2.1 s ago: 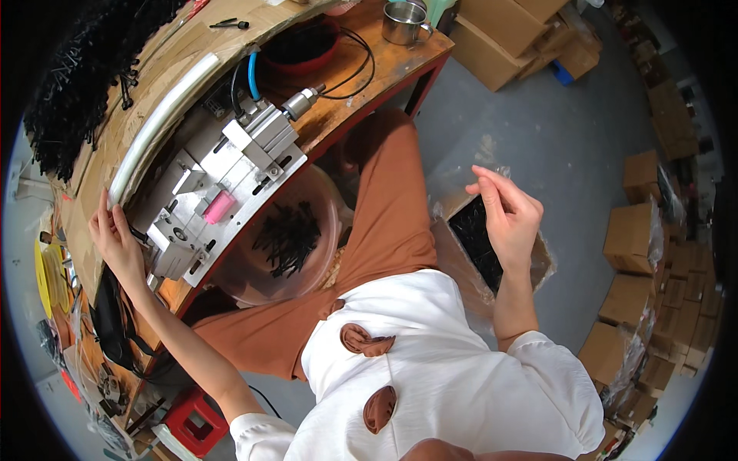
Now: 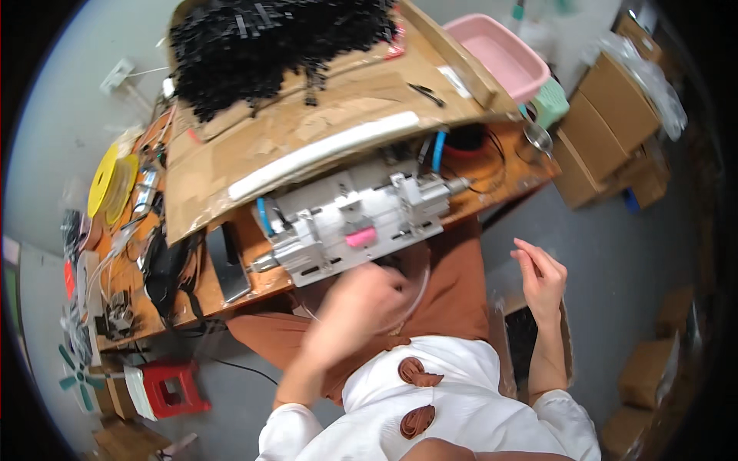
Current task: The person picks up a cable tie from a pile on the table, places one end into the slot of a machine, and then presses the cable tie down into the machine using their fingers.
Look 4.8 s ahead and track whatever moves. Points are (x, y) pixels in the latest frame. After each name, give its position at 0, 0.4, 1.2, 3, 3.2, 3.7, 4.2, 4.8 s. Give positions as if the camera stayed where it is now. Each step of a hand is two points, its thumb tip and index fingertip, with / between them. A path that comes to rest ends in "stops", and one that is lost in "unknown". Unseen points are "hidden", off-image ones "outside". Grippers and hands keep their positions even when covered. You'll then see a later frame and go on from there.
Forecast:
bunch of black cable ties: hidden (258, 80) (271, 117) (273, 102) (266, 116) (273, 106) stops
black cable tie: hidden hidden (234, 112) (234, 112) (237, 116) (240, 114) (223, 149) (283, 232)
black cable tie: hidden hidden hidden hidden hidden (281, 60) (344, 55) (390, 75)
left hand: (377, 297)/(373, 288) (418, 310)/(411, 302) (415, 313)/(409, 299) (201, 197)/(203, 181) (230, 138)/(234, 129) (230, 141)/(230, 134) (231, 185)/(229, 175) (294, 255)/(277, 224)
right hand: (514, 247)/(513, 238) (265, 97)/(258, 82) (269, 119)/(263, 111) (324, 105)/(316, 95) (282, 111)/(275, 109) (303, 47)/(295, 48) (383, 56)/(365, 53) (437, 89)/(418, 79)

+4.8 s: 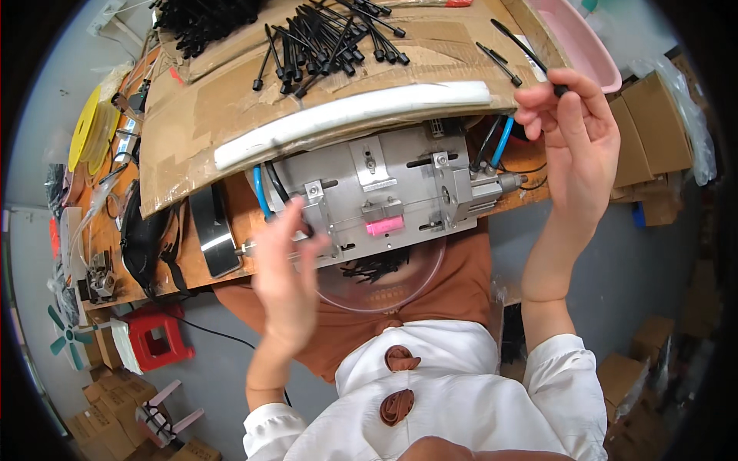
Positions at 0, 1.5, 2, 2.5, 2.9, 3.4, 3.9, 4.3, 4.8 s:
black cable tie: (525, 50) (385, 222) (382, 222) (382, 222) (382, 222) hidden hidden hidden hidden
black cable tie: hidden hidden hidden hidden (312, 85) (377, 209) hidden hidden hidden
black cable tie: hidden hidden (372, 20) (409, 14) (408, 0) (492, 22) (454, 209) (381, 219) hidden
black cable tie: hidden hidden hidden hidden hidden hidden hidden (324, 38) (372, 214)
left hand: (310, 235)/(294, 200) (366, 282)/(351, 233) (312, 71)/(314, 42) (272, 78)/(274, 59) (283, 129)/(290, 117) (390, 269)/(384, 221) (380, 240)/(377, 187) (300, 58)/(297, 41) (384, 274)/(377, 231)
right hand: (570, 93)/(542, 65) (394, 268)/(385, 227) (405, 55)/(406, 39) outside (446, 9)/outside (527, 50)/(506, 29) (442, 231)/(454, 184) (392, 272)/(383, 228) (414, 40)/(413, 27)

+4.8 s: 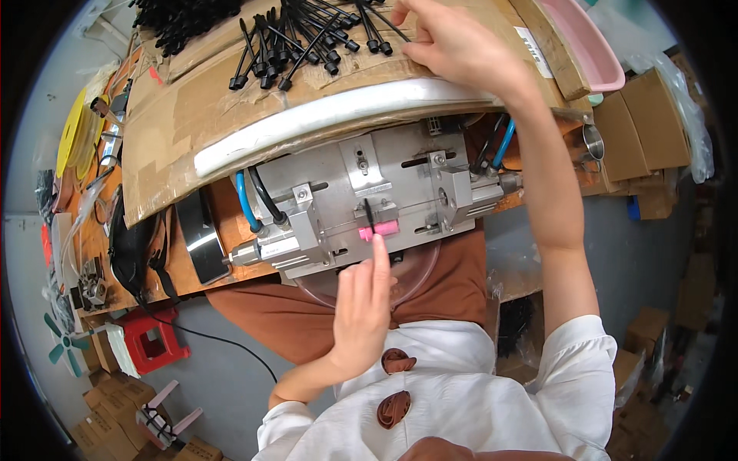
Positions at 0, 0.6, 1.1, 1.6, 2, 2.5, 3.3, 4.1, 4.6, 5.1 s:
black cable tie: (369, 217) (389, 237) hidden hidden hidden hidden hidden hidden hidden hidden
black cable tie: (386, 23) (400, 220) (383, 227) hidden hidden hidden hidden hidden hidden hidden
black cable tie: (309, 50) (320, 45) (316, 147) (379, 212) hidden hidden hidden hidden hidden hidden
black cable tie: hidden (380, 28) (380, 28) (477, 34) (388, 230) (377, 229) hidden hidden hidden hidden
black cable tie: hidden hidden hidden hidden hidden (291, 78) (377, 213) hidden hidden hidden
black cable tie: hidden hidden hidden (354, 33) (354, 33) (354, 33) (508, 74) (377, 214) hidden hidden
black cable tie: hidden hidden hidden hidden hidden hidden hidden (274, 18) (374, 216) hidden
left hand: (382, 278)/(374, 235) (306, 109)/(305, 80) (340, 237)/(335, 178) (382, 272)/(384, 224) (303, 60)/(296, 39) (294, 124)/(287, 102) (380, 277)/(381, 226) (250, 39)/(257, 33) (384, 279)/(384, 236) (373, 251)/(378, 197)
right hand: (418, 33)/(417, 18) (412, 269)/(408, 234) (403, 161)/(414, 115) (492, 71)/(486, 52) (404, 278)/(392, 247) (405, 216)/(389, 184) (484, 148)/(488, 119) (398, 258)/(381, 220) (404, 15)/(397, 7) (444, 242)/(443, 216)

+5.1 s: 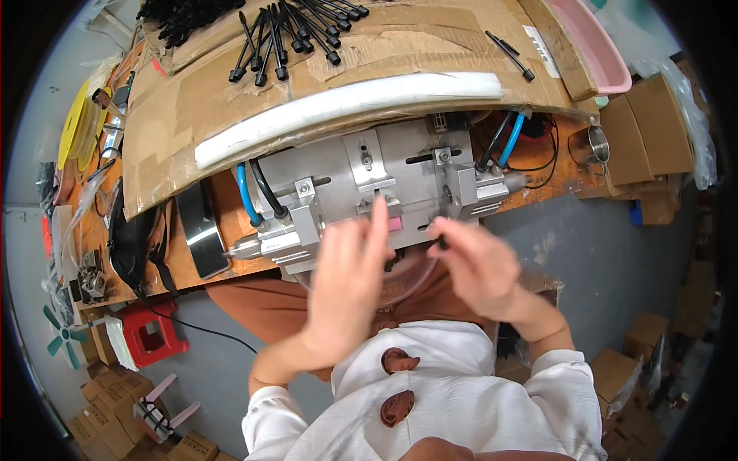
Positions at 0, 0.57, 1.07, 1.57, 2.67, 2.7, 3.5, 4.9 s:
black cable tie: (442, 225) (379, 212) (382, 218) hidden hidden hidden hidden hidden
black cable tie: hidden hidden (278, 105) (374, 210) hidden hidden hidden hidden
black cable tie: hidden hidden (391, 2) (514, 29) (378, 222) (378, 222) (378, 222) hidden
black cable tie: hidden hidden hidden (272, 49) (268, 35) (269, 36) (252, 165) (361, 210)
left hand: (371, 247)/(377, 192) (276, 29)/(279, 15) (299, 187)/(284, 129) (376, 274)/(380, 223) (287, 81)/(292, 67) (291, 83)/(296, 68) (255, 162)/(257, 143) (373, 275)/(369, 230)
right hand: (444, 239)/(443, 212) (395, 266)/(384, 229) (391, 2)/outside (537, 78)/(519, 49) (431, 129)/(426, 95) (434, 106)/(427, 75) (418, 247)/(413, 244) (377, 20)/(372, 12)

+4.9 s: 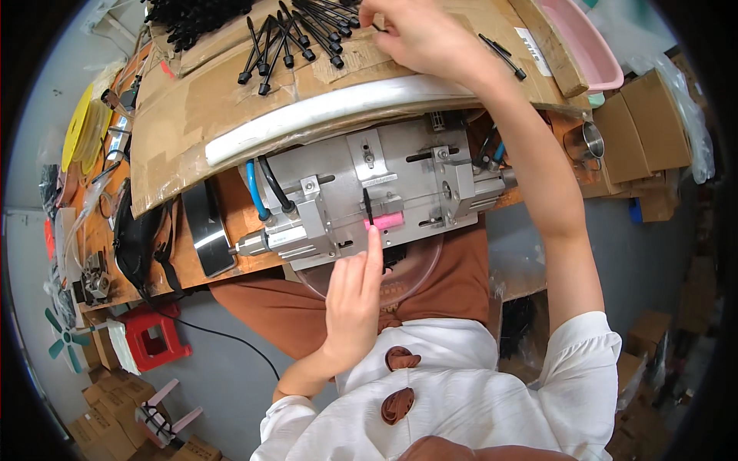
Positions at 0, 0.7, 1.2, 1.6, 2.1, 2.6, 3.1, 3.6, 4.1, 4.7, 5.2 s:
black cable tie: (368, 207) (383, 205) hidden hidden hidden hidden hidden hidden hidden hidden hidden
black cable tie: (371, 23) (462, 151) (385, 211) (401, 250) hidden hidden hidden hidden hidden hidden hidden
black cable tie: hidden hidden hidden hidden (287, 43) (282, 36) (349, 202) (380, 206) hidden hidden hidden
black cable tie: hidden hidden hidden hidden hidden outside (498, 26) (535, 75) (381, 211) hidden hidden
black cable tie: hidden hidden hidden hidden hidden hidden (285, 49) (285, 49) (280, 49) (378, 211) (389, 216)
black cable tie: hidden hidden hidden hidden hidden (310, 62) (310, 62) (310, 62) (310, 62) (292, 57) (426, 203)
left hand: (378, 273)/(375, 227) (386, 271)/(386, 222) (394, 315)/(396, 282) (407, 298)/(417, 278) (378, 280)/(397, 256) (284, 67)/(283, 51) (352, 268)/(352, 215) (385, 268)/(386, 220) (282, 76)/(282, 51) (384, 276)/(384, 227) (357, 198)/(367, 148)
right hand: (380, 26)/(376, 19) (452, 211)/(460, 166) (398, 264)/(387, 223) (323, 100)/(298, 78) (350, 41)/(323, 33) outside (548, 69)/(518, 43) (520, 158)/(529, 127) (396, 265)/(388, 227) (322, 69)/(319, 49) (425, 259)/(427, 215)

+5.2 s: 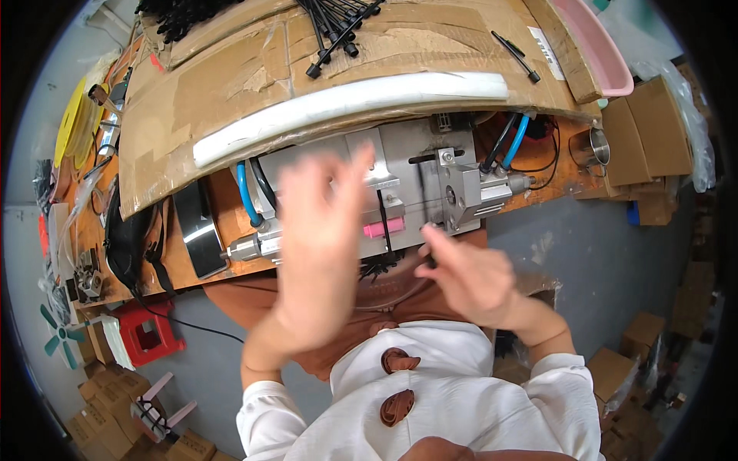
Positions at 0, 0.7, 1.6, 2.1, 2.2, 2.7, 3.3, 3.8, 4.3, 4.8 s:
black cable tie: (423, 207) (388, 249) hidden hidden hidden hidden hidden hidden hidden hidden
black cable tie: (340, 43) (354, 204) (378, 222) hidden hidden hidden hidden hidden hidden hidden
black cable tie: hidden hidden (404, 212) (375, 216) (376, 205) hidden hidden hidden hidden hidden
black cable tie: hidden hidden hidden (270, 16) (255, 30) (377, 208) (386, 238) hidden hidden hidden
black cable tie: hidden hidden hidden hidden hidden hidden (401, 221) (379, 205) hidden hidden
black cable tie: hidden hidden hidden hidden hidden (177, 111) (177, 111) (166, 112) (380, 212) (387, 238)
black cable tie: hidden (302, 41) (302, 41) (302, 41) (302, 41) (302, 41) (302, 41) (302, 41) (353, 131) (396, 214)
left hand: (351, 202)/(361, 150) (370, 272)/(360, 221) (270, 33)/(256, 20) (265, 60)/(268, 41) (248, 103)/(250, 74) (378, 279)/(381, 230) (200, 159)/(193, 117) (177, 145)/(173, 137) (389, 275)/(381, 230) (375, 280)/(365, 226)
right hand: (421, 265)/(425, 223) (357, 64)/(355, 37) (408, 268)/(407, 229) (394, 270)/(381, 229) (385, 246)/(376, 203) (368, 2)/(351, 8) (407, 272)/(402, 234) (389, 252)/(373, 211) (299, 42)/(307, 45) (409, 268)/(403, 230)

